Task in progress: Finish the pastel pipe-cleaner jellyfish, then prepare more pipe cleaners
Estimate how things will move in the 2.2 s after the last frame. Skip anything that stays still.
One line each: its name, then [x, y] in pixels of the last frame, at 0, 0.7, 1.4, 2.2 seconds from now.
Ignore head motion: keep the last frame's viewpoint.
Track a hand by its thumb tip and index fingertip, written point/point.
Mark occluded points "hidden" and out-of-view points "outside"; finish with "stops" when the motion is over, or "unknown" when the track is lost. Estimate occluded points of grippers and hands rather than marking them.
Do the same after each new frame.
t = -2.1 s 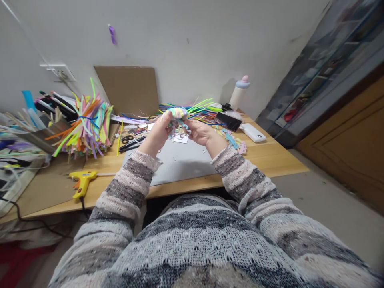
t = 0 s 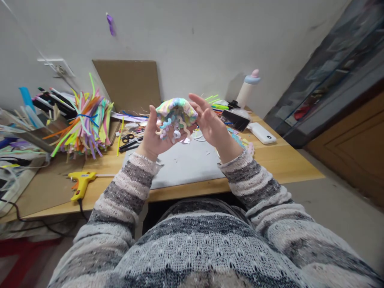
pastel pipe-cleaner jellyfish: [176, 115] [189, 107] [191, 120] [191, 113]
left hand: [151, 102]/[188, 112] [174, 101]/[194, 108] [169, 114]/[170, 105] [164, 107]/[164, 102]
right hand: [206, 106]/[189, 98] [209, 92]/[181, 102] [208, 106]/[183, 113] [209, 115]/[186, 103]

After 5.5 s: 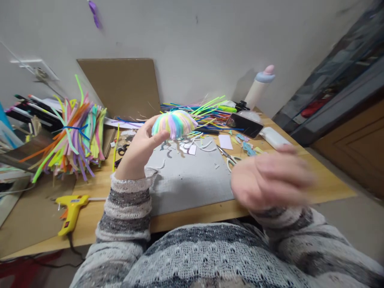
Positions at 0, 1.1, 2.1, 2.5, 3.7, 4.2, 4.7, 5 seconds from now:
pastel pipe-cleaner jellyfish: [174, 128] [175, 146] [194, 168] [197, 169] [189, 158] [188, 164] [193, 163] [196, 166]
left hand: [170, 131]/[172, 117] [161, 142]/[172, 141] [182, 166]/[203, 173] [188, 170]/[195, 168] [178, 160]/[191, 163] [179, 165]/[191, 167] [177, 159]/[191, 156] [182, 163]/[194, 154]
right hand: [246, 169]/[237, 158] [213, 155]/[210, 154] [213, 156]/[204, 158] [216, 153]/[206, 156] [216, 159]/[215, 156] [208, 166]/[197, 151] [210, 170]/[203, 150] [214, 168]/[209, 149]

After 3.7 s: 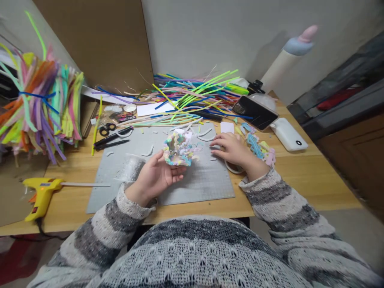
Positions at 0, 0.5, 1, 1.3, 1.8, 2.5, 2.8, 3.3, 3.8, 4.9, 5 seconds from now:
pastel pipe-cleaner jellyfish: [179, 148] [178, 155] [182, 156] [185, 162] [175, 152] [149, 75] [158, 83] [190, 91] [185, 80] [195, 74] [197, 73]
left hand: [165, 150]/[180, 155] [167, 155]/[181, 159] [162, 150]/[181, 147] [164, 159]/[184, 146] [174, 161]/[174, 126] [160, 82]/[140, 47] [166, 91]/[149, 58] [209, 95]/[183, 77] [201, 79]/[174, 70] unknown
right hand: [212, 151]/[211, 147] [201, 158]/[191, 140] [203, 166]/[197, 141] [207, 165]/[204, 141] [213, 150]/[214, 133] [212, 145]/[212, 132] [211, 152]/[209, 137] [164, 140]/[181, 133] [157, 170]/[159, 167] [192, 126]/[216, 110] [191, 136]/[214, 118]

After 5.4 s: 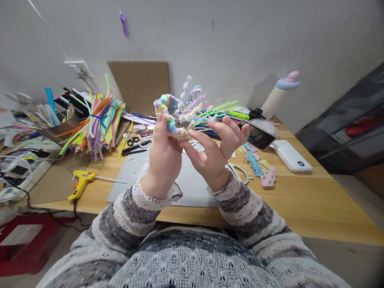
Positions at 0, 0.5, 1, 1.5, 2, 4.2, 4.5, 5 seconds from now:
pastel pipe-cleaner jellyfish: [176, 114] [172, 116] [173, 118] [170, 118] [164, 118] [191, 143] [186, 141] [191, 131]
left hand: [158, 110]/[178, 96] [153, 112]/[177, 99] [155, 116]/[175, 105] [153, 125]/[165, 109] [151, 122]/[165, 106] [189, 142]/[200, 116] [189, 123]/[191, 111] [178, 131]/[176, 118]
right hand: [181, 145]/[192, 133] [189, 143]/[186, 135] [185, 141]/[186, 139] [180, 142]/[188, 138] [184, 139]/[182, 135] [205, 156]/[188, 105] [193, 129]/[182, 113] [201, 117]/[190, 112]

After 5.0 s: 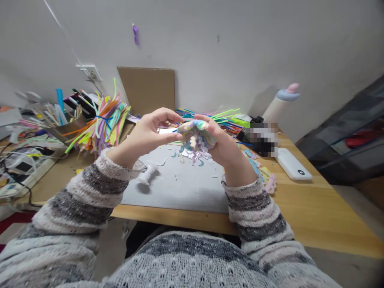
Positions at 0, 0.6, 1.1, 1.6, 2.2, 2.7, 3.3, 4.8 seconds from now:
pastel pipe-cleaner jellyfish: [197, 136] [198, 135] [206, 130] [200, 135] [195, 133] [192, 134] [191, 134] [186, 140]
left hand: [185, 136]/[183, 123] [170, 131]/[168, 133] [161, 162]/[163, 160] [180, 136]/[182, 136] [183, 138]/[186, 137] [180, 139]/[185, 138] [185, 142]/[178, 145] [172, 135]/[173, 137]
right hand: [208, 123]/[196, 118] [210, 121]/[197, 116] [207, 141]/[209, 110] [200, 151]/[204, 115] [196, 141]/[198, 115] [192, 143]/[194, 117] [192, 142]/[194, 118] [191, 132]/[185, 127]

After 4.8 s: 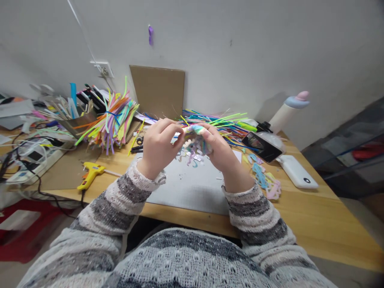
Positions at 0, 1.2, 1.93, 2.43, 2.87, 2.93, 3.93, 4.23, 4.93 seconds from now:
pastel pipe-cleaner jellyfish: [196, 139] [194, 138] [196, 136] [204, 124] [199, 150] [197, 156] [186, 191] [190, 184] [189, 182]
left hand: [183, 133]/[183, 135] [182, 131]/[179, 138] [185, 133]/[182, 137] [172, 124]/[173, 119] [184, 148]/[195, 129] [183, 150]/[193, 137] [181, 169]/[186, 169] [183, 168]/[185, 167] [186, 172]/[186, 172]
right hand: [202, 131]/[195, 126] [199, 134]/[195, 127] [203, 133]/[200, 123] [208, 135]/[206, 106] [214, 135]/[193, 144] [211, 142]/[190, 150] [192, 178]/[191, 173] [195, 174]/[194, 173] [188, 170]/[188, 169]

